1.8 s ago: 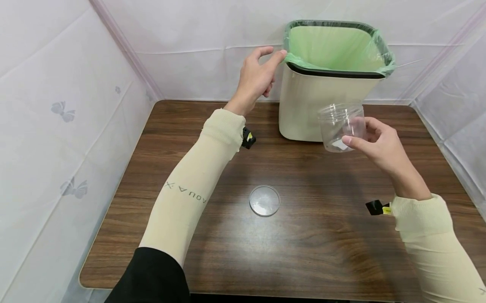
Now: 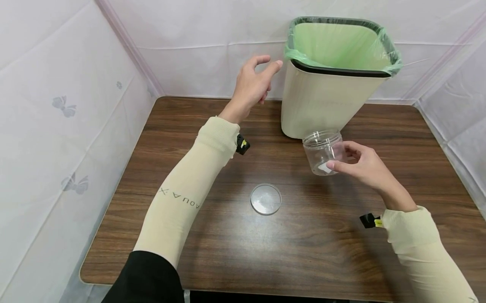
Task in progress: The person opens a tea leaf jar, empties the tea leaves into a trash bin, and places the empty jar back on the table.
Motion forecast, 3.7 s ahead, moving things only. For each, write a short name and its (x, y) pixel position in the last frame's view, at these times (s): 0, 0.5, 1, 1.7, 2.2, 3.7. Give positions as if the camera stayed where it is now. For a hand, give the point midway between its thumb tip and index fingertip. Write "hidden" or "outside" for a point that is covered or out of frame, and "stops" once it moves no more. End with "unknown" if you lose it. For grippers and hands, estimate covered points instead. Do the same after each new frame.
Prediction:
clear plastic jar: (323, 152) (321, 157) (316, 162) (313, 168) (311, 174) (314, 178)
left hand: (271, 58) (270, 61) (270, 63) (269, 65) (268, 67) (266, 76)
right hand: (326, 157) (324, 161) (320, 166) (315, 173) (313, 178) (311, 182)

